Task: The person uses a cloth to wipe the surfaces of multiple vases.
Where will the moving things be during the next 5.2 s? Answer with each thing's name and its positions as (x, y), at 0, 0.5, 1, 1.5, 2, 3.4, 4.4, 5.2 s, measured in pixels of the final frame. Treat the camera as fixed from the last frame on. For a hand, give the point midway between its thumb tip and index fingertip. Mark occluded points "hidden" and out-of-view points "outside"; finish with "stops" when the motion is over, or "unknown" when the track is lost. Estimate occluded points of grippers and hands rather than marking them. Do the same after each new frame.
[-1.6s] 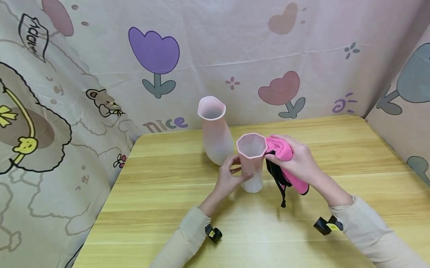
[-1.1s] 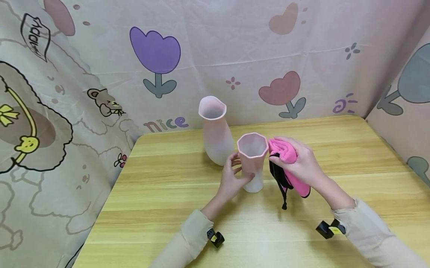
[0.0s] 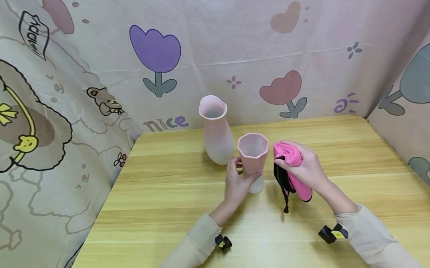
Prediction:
pink cloth with black trim: (290, 170) (290, 172) (287, 174) (285, 164) (279, 166) (284, 192) (283, 160) (281, 168)
right hand: (276, 153) (276, 155) (274, 157) (273, 148) (264, 151) (258, 177) (267, 144) (263, 154)

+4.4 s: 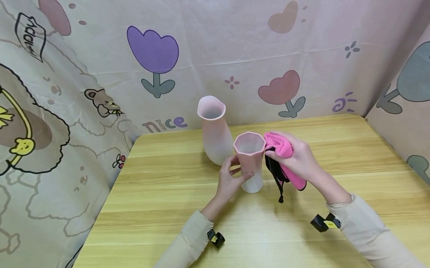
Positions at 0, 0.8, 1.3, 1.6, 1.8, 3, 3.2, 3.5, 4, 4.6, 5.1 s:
pink cloth with black trim: (282, 160) (280, 168) (278, 179) (280, 184) (281, 188) (283, 188) (282, 182) (283, 177) (284, 162) (284, 161) (290, 168)
right hand: (266, 144) (262, 154) (258, 164) (257, 168) (257, 172) (257, 175) (258, 168) (259, 162) (264, 146) (268, 147) (275, 153)

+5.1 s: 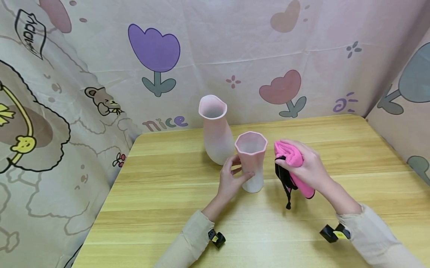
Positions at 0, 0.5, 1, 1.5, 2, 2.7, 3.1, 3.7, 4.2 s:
pink octagonal vase: (252, 162) (252, 161) (256, 155) (260, 147) (262, 141) (263, 133) stops
pink cloth with black trim: (292, 168) (296, 174) (298, 177) (298, 178) (297, 178) stops
left hand: (245, 165) (245, 164) (249, 156) (253, 148) (256, 141) (257, 134) (255, 134) (232, 135) (214, 134)
right hand: (276, 153) (281, 158) (284, 160) (283, 162) (282, 163) (279, 164) stops

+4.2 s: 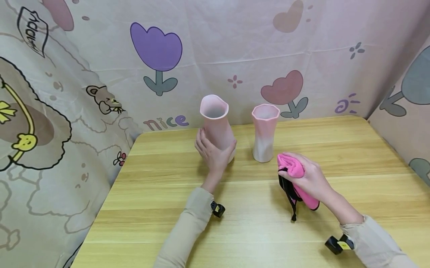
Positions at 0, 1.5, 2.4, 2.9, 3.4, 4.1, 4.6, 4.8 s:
pink vase with wavy rim: (218, 130) (226, 137) (239, 149) (243, 153) stops
pink cloth with black trim: (295, 180) (295, 178) (294, 179) (294, 179) (293, 163) (277, 144) (275, 153) (275, 158)
left hand: (216, 134) (218, 143) (228, 154) (232, 157) stops
right hand: (279, 165) (279, 164) (278, 164) (278, 163) (278, 146) (262, 128) (258, 138) (258, 143)

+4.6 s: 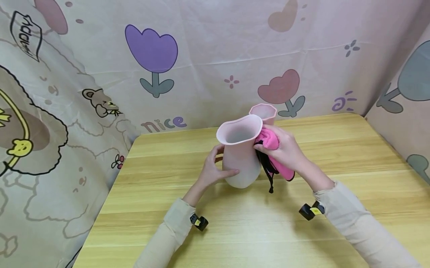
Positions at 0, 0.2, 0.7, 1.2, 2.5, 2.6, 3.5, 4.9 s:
pink cloth with black trim: (272, 153) (273, 158) (277, 169) (280, 179) (276, 164) (275, 160) (275, 152) (275, 174)
right hand: (255, 138) (255, 143) (259, 153) (257, 164) (257, 146) (257, 144) (263, 133) (258, 157)

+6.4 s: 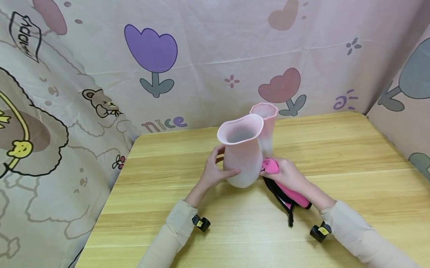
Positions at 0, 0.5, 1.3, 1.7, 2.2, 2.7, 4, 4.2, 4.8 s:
pink vase with wavy rim: (242, 152) (241, 152) (242, 152) (242, 151) (247, 157) stops
pink cloth with black trim: (282, 186) (276, 165) (282, 157) (287, 162) (289, 165) (290, 169) (283, 165) (284, 171) (288, 185)
right hand: (258, 168) (256, 146) (271, 135) (277, 141) (279, 143) (280, 148) (262, 152) (263, 157) (265, 168)

